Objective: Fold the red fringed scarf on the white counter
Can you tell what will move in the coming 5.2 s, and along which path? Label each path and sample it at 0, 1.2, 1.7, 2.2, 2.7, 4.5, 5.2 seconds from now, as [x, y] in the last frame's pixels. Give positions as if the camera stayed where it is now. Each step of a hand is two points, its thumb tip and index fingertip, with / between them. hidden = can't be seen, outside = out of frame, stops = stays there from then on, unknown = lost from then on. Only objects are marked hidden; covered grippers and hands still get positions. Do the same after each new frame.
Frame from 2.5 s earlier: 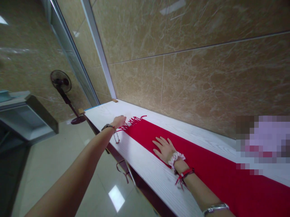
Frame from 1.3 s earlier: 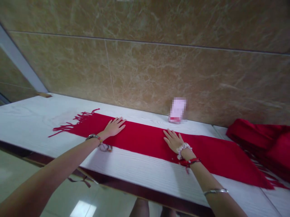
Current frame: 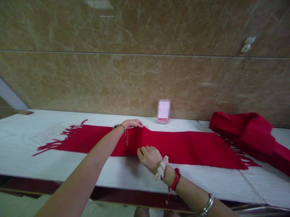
red fringed scarf: [143, 139] [221, 153] [211, 147] [196, 147] [196, 147] [216, 152] [176, 150]
left hand: [143, 129]/[141, 130] [213, 133]/[212, 133] [184, 158]/[193, 148] [176, 160]/[196, 158] [164, 146]/[166, 139] [216, 129]/[214, 126] [162, 143]/[164, 134]
right hand: [141, 152]/[139, 153] [245, 162]/[237, 157] [232, 160]/[216, 153] [234, 169]/[222, 162] [204, 157]/[197, 146] [248, 161]/[239, 150] [199, 148]/[200, 132]

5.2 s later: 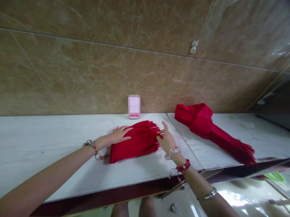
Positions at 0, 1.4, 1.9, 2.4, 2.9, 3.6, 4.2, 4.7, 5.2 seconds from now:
red fringed scarf: [137, 142] [131, 139] [128, 141] [128, 141] [126, 145] [122, 145] [123, 148] [122, 143] [121, 141]
left hand: [131, 138]/[133, 129] [133, 131]/[133, 125] [132, 131]/[132, 125] [143, 137]/[145, 129] [141, 134]/[140, 138] [135, 132]/[135, 137] [140, 141]/[140, 140] [114, 128]/[119, 134] unknown
right hand: [161, 136]/[162, 122] [151, 124]/[146, 123] [161, 124]/[156, 124] [155, 136]/[151, 129] [154, 137]/[150, 130] [154, 142]/[149, 136] [158, 143]/[152, 136] [163, 142]/[158, 136] [159, 133]/[156, 127]

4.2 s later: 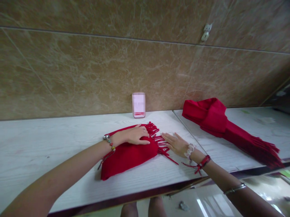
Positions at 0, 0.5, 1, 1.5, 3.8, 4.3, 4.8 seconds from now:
red fringed scarf: [130, 153] [130, 148] [128, 144] [127, 141] [116, 136] [119, 135] [117, 140]
left hand: [148, 143]/[148, 142] [120, 130]/[125, 137] unknown
right hand: [167, 144]/[160, 137] [172, 143]/[166, 136] [168, 133]/[164, 127] [154, 138]/[152, 131] [162, 137]/[159, 131] [162, 137]/[159, 130] [162, 134]/[159, 127]

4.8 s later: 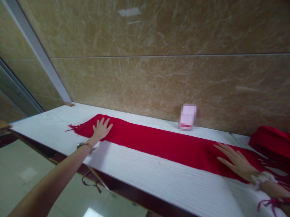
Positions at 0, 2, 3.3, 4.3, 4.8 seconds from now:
red fringed scarf: [161, 143] [163, 150] [157, 147] stops
left hand: [109, 125]/[106, 119] [133, 144]/[138, 144] [175, 161]/[180, 156] [205, 179]/[216, 180] [205, 181]/[214, 178]

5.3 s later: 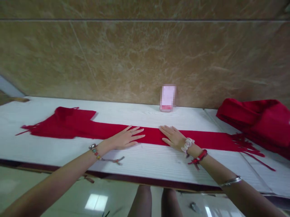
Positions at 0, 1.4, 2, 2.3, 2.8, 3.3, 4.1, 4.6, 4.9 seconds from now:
red fringed scarf: [136, 134] [123, 132] [122, 132] [122, 132] [122, 132] [122, 132] [139, 132] stops
left hand: [138, 144]/[144, 137] [76, 137]/[94, 133] [102, 134]/[109, 128] [96, 134]/[101, 126] [101, 138]/[106, 131] [141, 140]/[148, 135] [194, 134]/[192, 134] [199, 134]/[194, 132] [205, 129]/[199, 128]
right hand: [161, 138]/[158, 129] [138, 139]/[124, 137] [129, 142]/[123, 133] [128, 144]/[124, 135] [136, 144]/[133, 134] [193, 141]/[188, 133] [202, 144]/[195, 143] [201, 143]/[192, 139] [208, 144]/[198, 141]

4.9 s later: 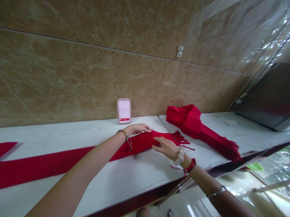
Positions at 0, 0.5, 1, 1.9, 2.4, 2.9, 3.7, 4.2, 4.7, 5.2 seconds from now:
red fringed scarf: [77, 157] [57, 160] [53, 164] [53, 161] [68, 159] [65, 157] [63, 159] [63, 160] [68, 155] [68, 155]
left hand: [153, 134]/[151, 134] [152, 124]/[149, 123] [146, 135]/[147, 132] [132, 140]/[131, 134] [143, 151]/[145, 143] [132, 146]/[142, 142] [136, 146]/[145, 141] [140, 152]/[145, 144] [136, 149]/[141, 142] [126, 153]/[136, 142]
right hand: [157, 146]/[150, 146] [151, 134]/[154, 128] [151, 136]/[149, 132] [150, 135]/[151, 136] [156, 136]/[154, 131] [158, 145]/[149, 142] [156, 142]/[151, 142] [153, 141]/[149, 141] [157, 138]/[153, 131] [153, 138]/[150, 133]

